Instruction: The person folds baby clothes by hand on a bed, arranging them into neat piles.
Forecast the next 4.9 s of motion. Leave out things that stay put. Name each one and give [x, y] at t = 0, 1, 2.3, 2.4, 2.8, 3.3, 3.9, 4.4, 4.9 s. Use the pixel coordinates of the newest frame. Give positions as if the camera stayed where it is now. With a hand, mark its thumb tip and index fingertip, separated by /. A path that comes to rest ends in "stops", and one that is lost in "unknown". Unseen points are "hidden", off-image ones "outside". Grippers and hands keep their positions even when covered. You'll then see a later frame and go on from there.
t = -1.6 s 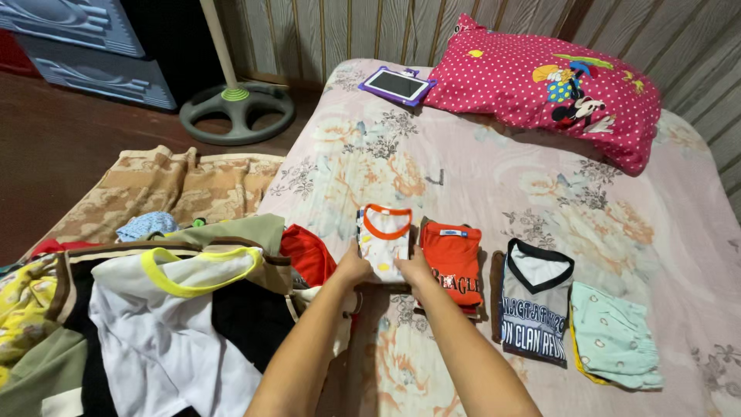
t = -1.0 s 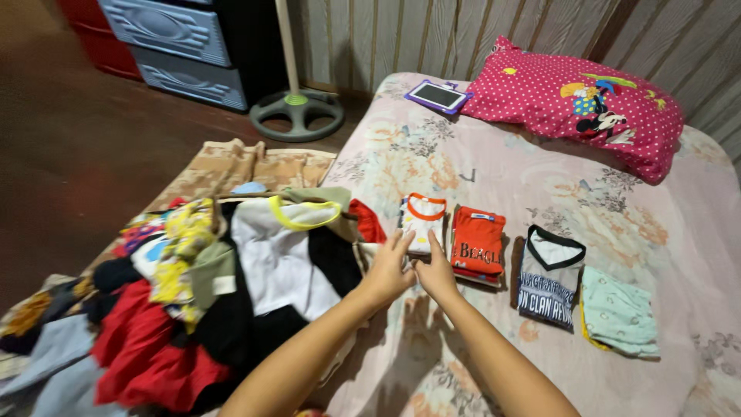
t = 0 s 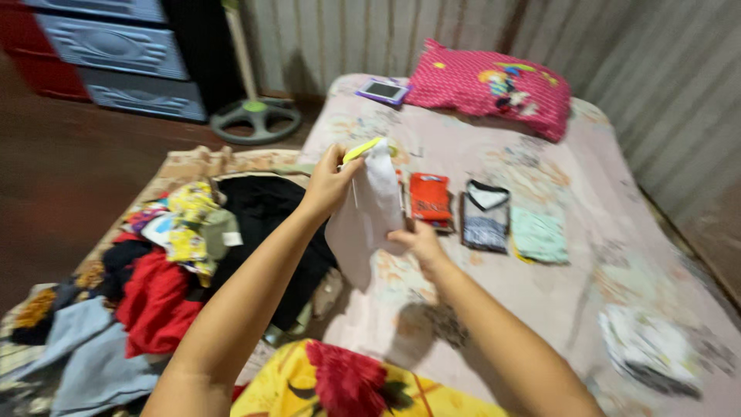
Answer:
white tank top with yellow trim: [368, 211] [486, 321] [450, 314] [452, 306] [474, 286] [473, 259] [452, 307] [446, 316] [450, 307]
left hand: [359, 163]/[350, 164] [447, 302]/[446, 289] [401, 322]/[395, 317] [400, 312]/[395, 306] [407, 232]/[407, 234] [402, 246]/[402, 244] [396, 279]/[395, 275] [408, 267]/[408, 259] [448, 299]/[453, 283]
right hand: [390, 236]/[388, 224] [549, 333]/[540, 321] [515, 334]/[523, 334] [528, 316]/[531, 315] [571, 262]/[576, 256] [556, 292]/[557, 287] [507, 306]/[508, 303] [489, 284]/[498, 280] [453, 299]/[452, 283]

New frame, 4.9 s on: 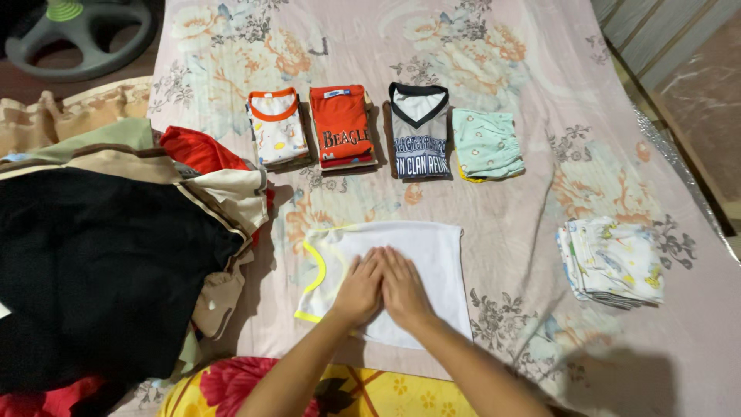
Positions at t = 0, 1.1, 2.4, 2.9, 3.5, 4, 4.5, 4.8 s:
white tank top with yellow trim: [388, 281] [389, 281] [388, 256] [385, 247] [385, 284] [387, 287] [374, 289] [332, 287]
left hand: [382, 280]/[386, 256] [351, 306]/[346, 297] [351, 242]/[355, 218] [328, 224]/[329, 198] [317, 277]/[318, 267] [385, 307]/[377, 271] [325, 274]/[319, 262] [313, 260]/[324, 264]
right hand: [390, 272]/[386, 252] [462, 302]/[467, 302] [411, 245]/[416, 219] [442, 226]/[444, 204] [465, 282]/[463, 275] [407, 289]/[418, 259] [423, 267]/[434, 257] [341, 266]/[340, 255]

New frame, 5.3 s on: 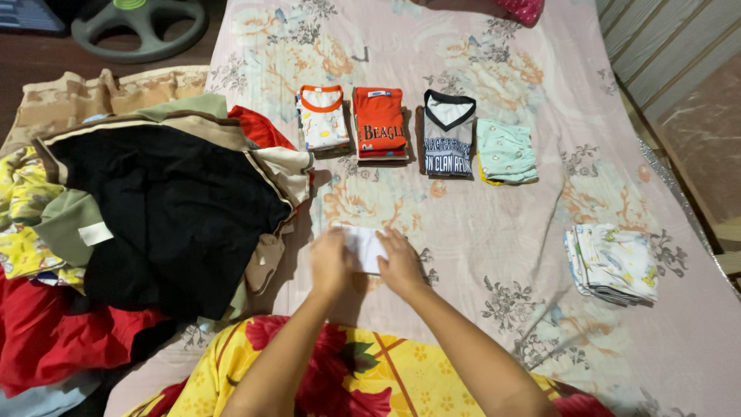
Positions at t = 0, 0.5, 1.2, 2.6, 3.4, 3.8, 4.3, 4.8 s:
white tank top with yellow trim: [362, 250] [371, 251] [411, 241] [450, 128] stops
black polo shirt with tan collar: [168, 214] [168, 214] [168, 214] [168, 214] [168, 214] [203, 195] [233, 214] [398, 246]
left hand: [345, 252]/[340, 231] [361, 272]/[345, 238] [394, 230]/[400, 209] [432, 166]/[419, 137] [264, 228]/[240, 175] [164, 213]/[142, 201] [227, 189]/[241, 181] [319, 233]/[319, 214]
right hand: [380, 256]/[379, 234] [392, 260]/[413, 237] [437, 239]/[434, 228] [456, 157]/[476, 134] [302, 206]/[304, 152] [251, 228]/[243, 172] [223, 227]/[231, 184] [388, 205]/[385, 193]

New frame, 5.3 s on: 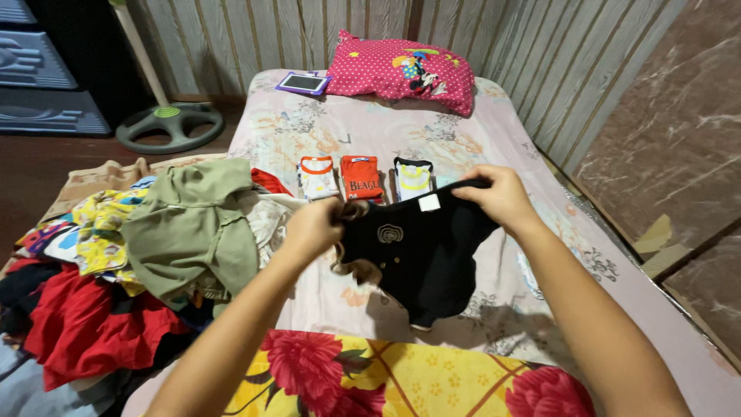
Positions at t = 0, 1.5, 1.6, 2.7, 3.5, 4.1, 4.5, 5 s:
black polo shirt with tan collar: [415, 253] [410, 301] [409, 303] [400, 325] [402, 303] [403, 292] [404, 281] [404, 285]
left hand: [339, 227]/[339, 211] [363, 300]/[363, 292] [354, 277]/[352, 273] [365, 245]/[355, 240] [367, 284]/[359, 259] [354, 321]/[372, 306] [366, 267]/[367, 274] [364, 268]/[359, 270]
right hand: [456, 194]/[462, 186] [466, 301]/[462, 296] [456, 285]/[458, 274] [455, 251]/[456, 250] [443, 291]/[454, 271] [445, 334]/[434, 304] [465, 289]/[466, 284] [463, 291]/[471, 295]

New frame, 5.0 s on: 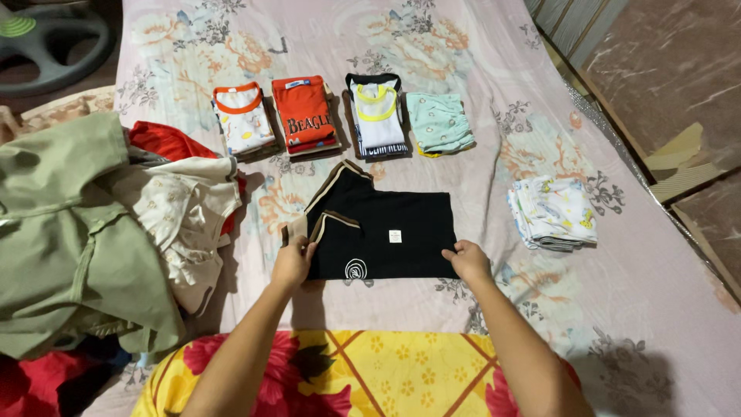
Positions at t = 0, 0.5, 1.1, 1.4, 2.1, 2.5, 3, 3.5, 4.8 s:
black polo shirt with tan collar: [376, 234] [370, 236] [371, 242] [370, 235] [370, 238] [374, 237] [365, 236] [374, 233] [377, 250]
left hand: [316, 243]/[310, 244] [351, 280]/[336, 248] [334, 273]/[325, 241] [331, 278]/[318, 247] [315, 238]/[310, 230] [324, 251]/[325, 251] [349, 276]/[346, 247] [361, 222]/[355, 205] [315, 221]/[318, 224]
right hand: [442, 253]/[451, 257] [394, 281]/[400, 255] [364, 233]/[367, 214] [346, 236]/[346, 215] [349, 267]/[343, 238] [357, 261]/[349, 249] [380, 263]/[384, 237] [367, 230]/[369, 208] [455, 240]/[453, 232]

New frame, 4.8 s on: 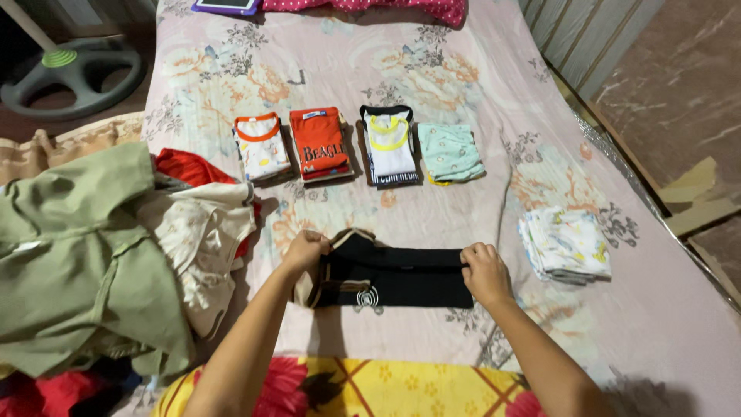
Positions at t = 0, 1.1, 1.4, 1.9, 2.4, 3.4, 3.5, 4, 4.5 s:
black polo shirt with tan collar: [388, 276] [379, 280] [376, 281] [380, 281] [389, 284] [336, 279] [338, 277] [345, 279] [349, 282]
left hand: [326, 246]/[329, 249] [337, 259]/[331, 262] [332, 262]/[324, 266] [376, 299]/[369, 265] [391, 310]/[381, 272] [316, 266]/[312, 266] [315, 267]/[310, 266] [345, 296]/[335, 261] [329, 319]/[304, 265]
right hand: [466, 268]/[465, 260] [370, 262]/[374, 260] [370, 258]/[380, 261] [398, 276]/[414, 251] [448, 284]/[467, 281] [348, 294]/[354, 250] [341, 300]/[349, 255] [352, 297]/[360, 262] [366, 282]/[372, 267]

